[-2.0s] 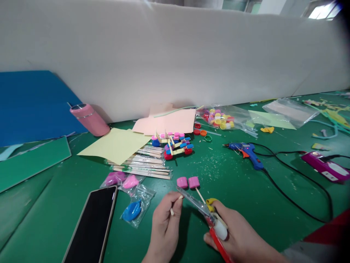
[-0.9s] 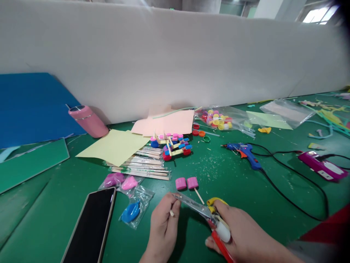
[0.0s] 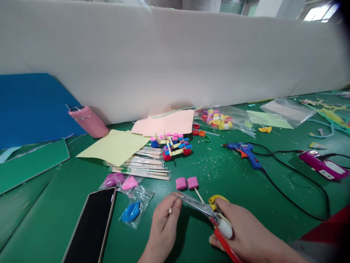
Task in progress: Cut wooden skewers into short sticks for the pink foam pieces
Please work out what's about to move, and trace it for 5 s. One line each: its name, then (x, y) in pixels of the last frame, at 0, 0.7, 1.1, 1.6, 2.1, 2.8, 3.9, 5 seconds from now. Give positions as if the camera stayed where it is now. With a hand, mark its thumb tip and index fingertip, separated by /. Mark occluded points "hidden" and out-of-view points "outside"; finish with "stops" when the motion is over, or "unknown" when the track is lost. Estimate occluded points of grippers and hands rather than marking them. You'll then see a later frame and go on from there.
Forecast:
scissors with red and yellow handles: (217, 218) (230, 185) (232, 183) stops
short wooden stick: (199, 195) (199, 195) (199, 195) (195, 199) (186, 199) (187, 205) (183, 201) (191, 203)
short wooden stick: (181, 197) (157, 184) (173, 191) (177, 195) (182, 195) (186, 201) (183, 203) hidden
short wooden stick: (170, 211) (149, 191) (165, 196) (168, 196) (173, 198) (176, 200) (182, 206) hidden
left hand: (181, 201)/(184, 213) (161, 183)/(163, 186) (176, 188)/(177, 189) (180, 191)/(180, 191) (186, 194)/(187, 195) (188, 197)/(189, 183) (193, 203)/(193, 186) (191, 207)/(197, 211)
right hand: (213, 238)/(220, 223) (233, 193)/(233, 181) (217, 195)/(213, 194) (205, 201)/(200, 203) (187, 195)/(190, 201) (184, 194)/(187, 203) (181, 203)/(187, 209) (191, 207)/(189, 207)

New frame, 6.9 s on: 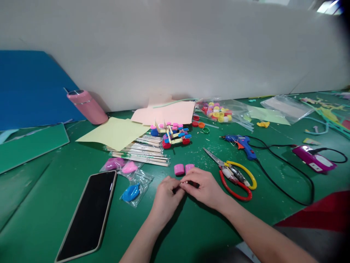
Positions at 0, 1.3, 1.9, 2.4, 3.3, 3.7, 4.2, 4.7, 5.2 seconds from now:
short wooden stick: (182, 184) (193, 183) (190, 185) (190, 183) (193, 184) (191, 184) (188, 186) (188, 186) (189, 189)
left hand: (184, 188)/(185, 197) (195, 188)/(200, 196) (193, 187)/(199, 197) (194, 187)/(199, 196) (191, 186)/(196, 191) (191, 185)/(196, 190) (191, 186)/(195, 194) stops
right hand: (183, 186)/(179, 186) (195, 181)/(192, 187) (188, 183)/(190, 189) (188, 185)/(189, 189) (191, 178)/(193, 185) (190, 178)/(191, 185) (187, 181)/(188, 187) (187, 179)/(187, 185) (185, 178)/(188, 185)

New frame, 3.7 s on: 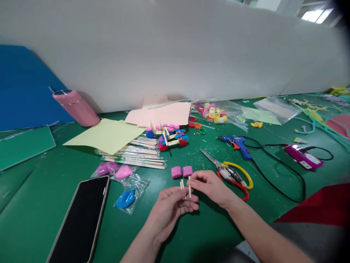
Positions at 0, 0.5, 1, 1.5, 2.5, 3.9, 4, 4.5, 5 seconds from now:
short wooden stick: (181, 188) (182, 187) (182, 188) (183, 189) (182, 186) (182, 186) (180, 184) (161, 188) (158, 190)
left hand: (189, 188)/(195, 193) (189, 189)/(194, 198) (190, 191)/(194, 198) (191, 191)/(196, 196) (190, 189)/(194, 196) (187, 188)/(193, 195) (185, 186)/(192, 195) (162, 194)/(161, 189) (186, 194)/(189, 207)

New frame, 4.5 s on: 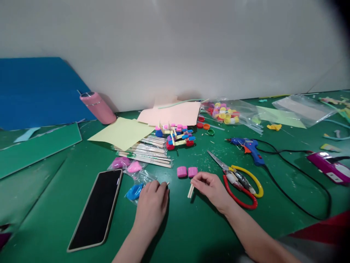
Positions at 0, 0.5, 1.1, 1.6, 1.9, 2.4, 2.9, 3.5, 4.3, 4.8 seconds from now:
short wooden stick: (192, 191) (189, 192) (189, 188) (190, 191) (189, 191) (194, 197) (196, 193) (199, 206) (196, 198) (196, 198)
short wooden stick: (190, 191) (188, 192) (188, 187) (188, 190) (188, 190) hidden hidden (197, 209) (195, 198) (195, 196)
left hand: (167, 190)/(167, 186) (189, 193)/(191, 206) (192, 188)/(193, 198) (193, 189)/(194, 196) (193, 190)/(193, 200) (199, 200)/(204, 209) (185, 202)/(191, 193) (200, 210)/(203, 229) (199, 196)/(204, 204) (200, 196)/(205, 205)
right hand: (192, 181)/(194, 186) (188, 185)/(191, 190) (188, 184)/(190, 187) (187, 182)/(191, 189) (187, 184)/(190, 190) (194, 194)/(194, 197) (192, 194)/(197, 205) (201, 207)/(204, 214) (196, 193)/(196, 196) (196, 193)/(196, 195)

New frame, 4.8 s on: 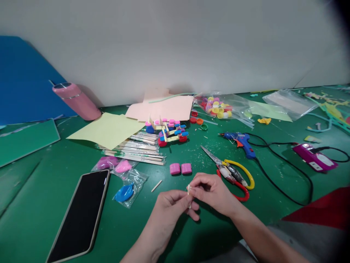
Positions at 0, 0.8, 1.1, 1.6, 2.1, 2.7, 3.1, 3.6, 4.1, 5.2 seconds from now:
scissors with red and yellow handles: (225, 170) (225, 170) (225, 170) (225, 170) (218, 189) (219, 197) (220, 199) (220, 204) (209, 204) (211, 204)
short wooden stick: (189, 196) (189, 196) (187, 194) (183, 189) (181, 189) (183, 190) (184, 191) hidden hidden (183, 196)
short wooden stick: (188, 194) (186, 194) (185, 193) (181, 188) (179, 189) hidden hidden hidden hidden (184, 205)
left hand: (193, 194)/(199, 202) (197, 196)/(201, 205) (191, 188)/(193, 191) (187, 182)/(188, 185) (183, 186)/(186, 188) (185, 195)/(188, 193) (188, 196)/(192, 202) (185, 195)/(190, 202) (181, 192)/(187, 197) (180, 202)/(188, 210)
right hand: (189, 191)/(189, 193) (189, 190)/(190, 197) (208, 175)/(203, 171) (237, 183)/(232, 168) (220, 207)/(216, 177) (224, 218)/(214, 182) (224, 215)/(214, 187) (221, 213)/(219, 202) (211, 215)/(206, 199) (214, 216)/(208, 199)

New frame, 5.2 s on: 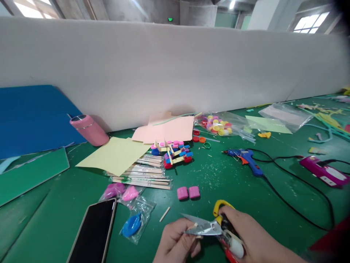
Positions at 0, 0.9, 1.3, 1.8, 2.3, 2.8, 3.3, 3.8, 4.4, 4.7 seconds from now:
short wooden stick: (196, 226) (195, 224) (196, 225) (192, 217) (193, 217) (194, 218) (196, 228) (197, 224) (195, 219) (193, 219)
short wooden stick: (199, 237) (196, 233) (196, 239) (195, 229) (197, 229) (196, 231) (193, 247) (196, 242) (200, 233) (196, 237)
left hand: (194, 234)/(203, 243) (193, 224)/(198, 234) (192, 231)/(195, 241) (192, 223)/(197, 229) (194, 222)/(198, 229) (194, 223)/(198, 234) (194, 232)/(199, 248) (195, 227)/(200, 242) (197, 225)/(202, 228) (193, 223)/(199, 233)
right hand: (231, 249)/(222, 228) (229, 250)/(224, 231) (231, 242)/(220, 225) (227, 240)/(220, 224) (226, 239)/(222, 226) (226, 242)/(224, 229) (228, 247)/(224, 231) (229, 249)/(220, 225) (226, 242)/(223, 228) (223, 254)/(217, 222)

